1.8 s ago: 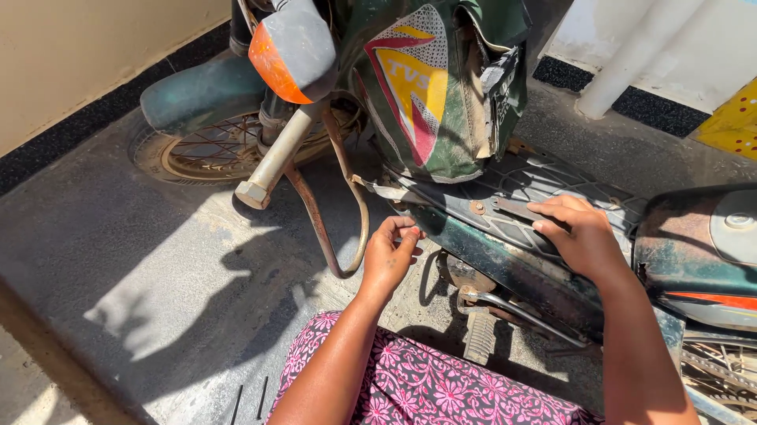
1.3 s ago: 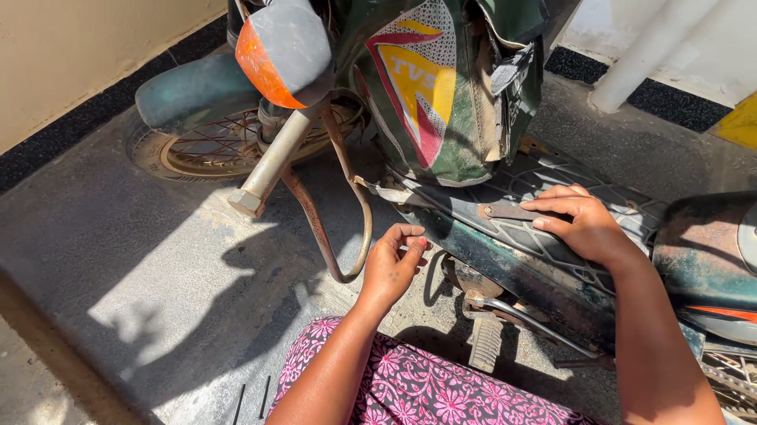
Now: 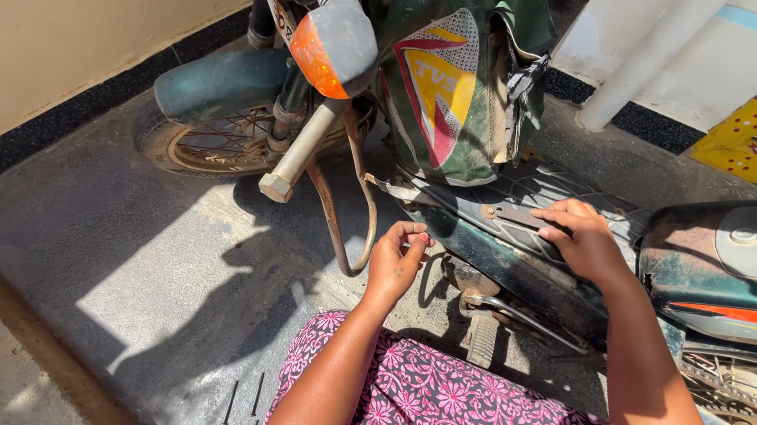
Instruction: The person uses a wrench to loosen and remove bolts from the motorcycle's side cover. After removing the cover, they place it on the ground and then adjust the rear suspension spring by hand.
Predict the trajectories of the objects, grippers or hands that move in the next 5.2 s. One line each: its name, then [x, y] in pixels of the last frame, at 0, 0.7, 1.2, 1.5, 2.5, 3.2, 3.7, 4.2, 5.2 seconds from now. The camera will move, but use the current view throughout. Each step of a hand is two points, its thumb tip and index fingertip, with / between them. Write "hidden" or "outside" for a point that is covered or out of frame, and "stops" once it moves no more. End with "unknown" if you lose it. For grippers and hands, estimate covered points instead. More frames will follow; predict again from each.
flat metal wrench: [528, 220] [521, 209] [519, 222] [492, 228] [522, 210] [521, 207] [521, 211] [524, 227] [466, 215]
left hand: [424, 235]/[424, 229] [426, 235]/[425, 229] [429, 236]/[429, 232] [430, 238]/[431, 232] [423, 235]/[423, 230] [422, 235]/[423, 231] [423, 237]/[423, 231] [420, 238]/[422, 233] [390, 220]/[393, 215]
right hand: [545, 231]/[536, 210] [538, 216]/[527, 202] [531, 239]/[523, 221] [488, 250]/[500, 232] [539, 217]/[529, 204] [536, 211]/[524, 197] [543, 217]/[533, 202] [541, 252]/[543, 227] [397, 229]/[418, 225]

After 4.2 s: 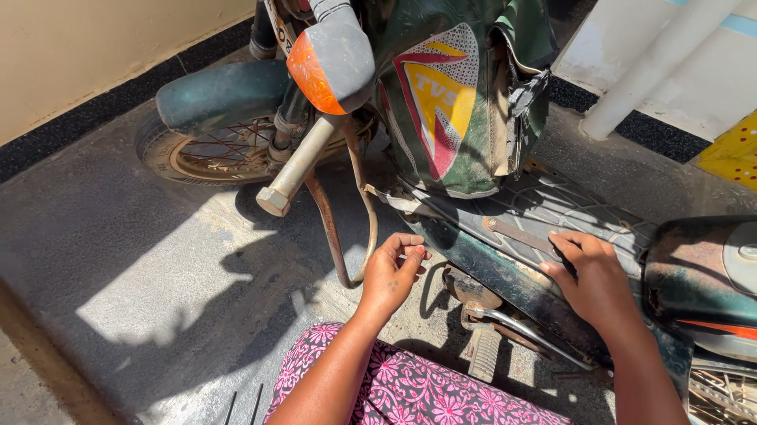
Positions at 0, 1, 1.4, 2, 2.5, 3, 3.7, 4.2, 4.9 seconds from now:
flat metal wrench: [526, 238] [467, 226] [473, 217] [480, 243] [534, 242] [532, 238] [529, 237] [516, 252] [509, 254]
left hand: [421, 249]/[422, 243] [391, 230]/[394, 224] [386, 226]/[391, 219] [422, 246]/[442, 257] [431, 257]/[442, 256] [435, 258]/[444, 257] [435, 258]/[442, 257] [441, 260]/[447, 261] [433, 260]/[440, 258]
right hand: [544, 264]/[545, 238] [397, 240]/[419, 235] [401, 216]/[413, 211] [469, 283]/[474, 269] [581, 261]/[578, 250] [582, 253]/[578, 243] [563, 256]/[565, 241] [537, 291]/[553, 280] [534, 292]/[531, 283]

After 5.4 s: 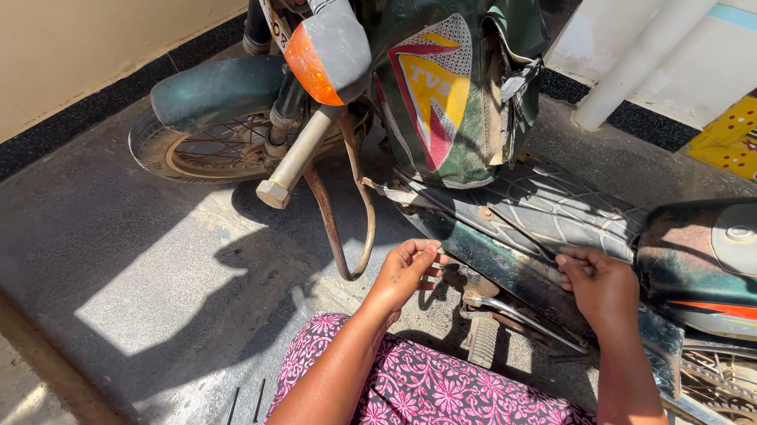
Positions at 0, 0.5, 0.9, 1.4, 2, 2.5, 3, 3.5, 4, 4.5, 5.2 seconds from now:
flat metal wrench: [523, 233] [523, 227] [517, 224] [521, 228] [495, 241] [463, 240] [444, 203] [434, 217] [495, 252] [523, 227] [516, 221]
left hand: [433, 250]/[440, 247] [432, 248]/[438, 247] [431, 247]/[437, 246] [432, 248]/[439, 247] [435, 248]/[441, 247] [446, 265]/[444, 285] [409, 176]/[410, 204] [387, 218]/[399, 241] [514, 305]/[496, 317] [491, 311]/[482, 315] [487, 313]/[478, 318]
right hand: [562, 259]/[564, 252] [563, 254]/[566, 242] [541, 242]/[539, 227] [543, 245]/[536, 228] [494, 271]/[502, 253] [464, 274]/[458, 257] [499, 274]/[490, 258] [505, 274]/[497, 261] [506, 269]/[502, 249] [551, 232]/[532, 221] [535, 237]/[524, 215]

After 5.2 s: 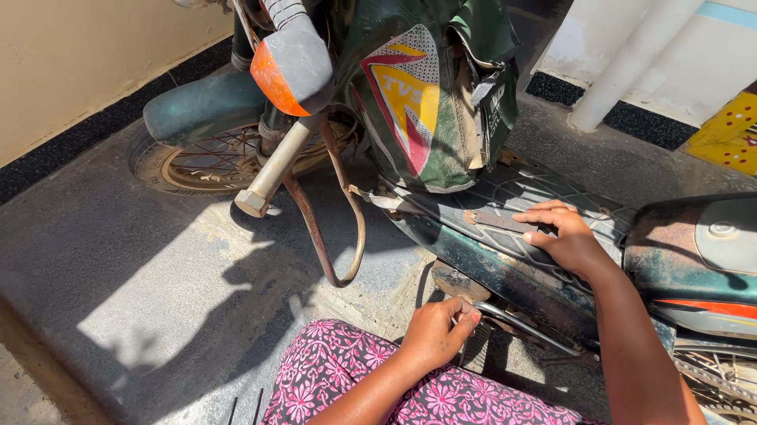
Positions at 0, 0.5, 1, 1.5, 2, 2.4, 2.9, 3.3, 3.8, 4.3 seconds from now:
flat metal wrench: [509, 223] [503, 214] [500, 232] [469, 251] [436, 206] [414, 208] [492, 257] [517, 233] [513, 224] [515, 217]
left hand: [477, 316]/[469, 321] [478, 315]/[471, 319] [474, 313]/[469, 315] [469, 291]/[473, 299] [400, 188]/[402, 210] [378, 200]/[383, 218] [509, 325]/[492, 326] [477, 317]/[471, 311] [474, 312]/[470, 307] [471, 309]/[465, 307]
right hand: [528, 239]/[516, 217] [520, 223]/[507, 207] [522, 251]/[516, 233] [475, 300]/[472, 277] [497, 284]/[486, 275] [505, 283]/[495, 272] [495, 280]/[497, 256] [527, 247]/[523, 233] [532, 230]/[523, 217] [543, 222]/[542, 206]

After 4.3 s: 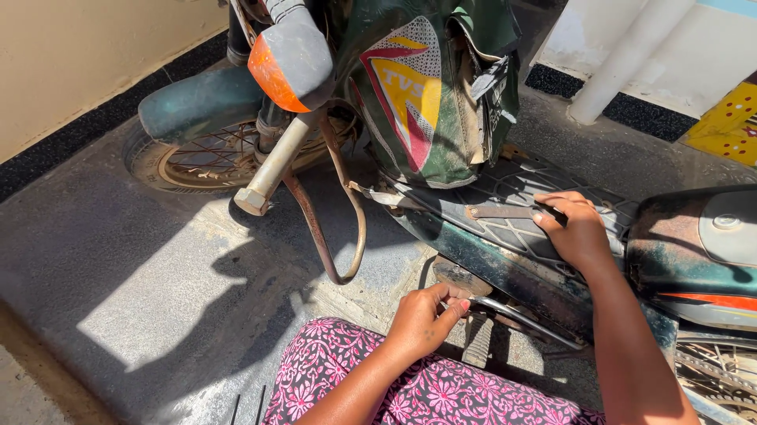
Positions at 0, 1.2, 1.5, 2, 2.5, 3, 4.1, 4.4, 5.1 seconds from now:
flat metal wrench: [511, 213] [467, 251] [441, 223] [422, 202] [506, 260] [525, 217] [517, 215] [517, 214] [513, 221]
left hand: [467, 304]/[461, 302] [471, 286]/[458, 306] [412, 236]/[415, 256] [384, 191]/[386, 214] [500, 318]/[488, 305] [473, 293]/[468, 277] [465, 290]/[458, 279] stops
right hand: [538, 217]/[538, 201] [490, 315]/[489, 286] [519, 305]/[512, 284] [520, 303]/[511, 288] [501, 280]/[504, 258] [532, 235]/[533, 217] [545, 234]/[541, 209] [547, 227]/[538, 206] [542, 241]/[535, 222]

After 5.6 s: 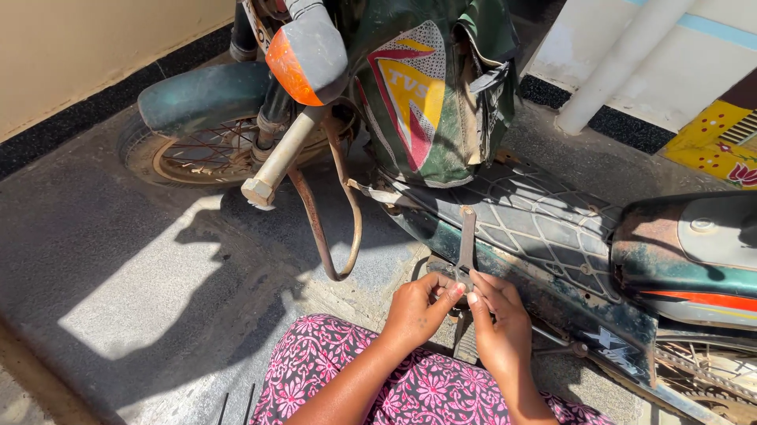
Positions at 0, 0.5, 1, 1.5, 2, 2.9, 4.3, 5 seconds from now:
flat metal wrench: [466, 247] [434, 218] [423, 202] [471, 246] [512, 230] [509, 216] [507, 207] [460, 241]
left hand: [461, 287]/[451, 292] [404, 219]/[404, 243] [384, 185]/[387, 210] [481, 294]/[464, 302] [458, 292]/[455, 295] [456, 289]/[453, 289] [452, 286]/[450, 287] [456, 278]/[456, 284]
right hand: [472, 295]/[473, 275] [467, 298]/[460, 275] [470, 296]/[458, 283] [484, 278]/[476, 266] [549, 239]/[536, 234] [536, 234]/[531, 209] [541, 218]/[521, 201] [465, 297]/[467, 271]

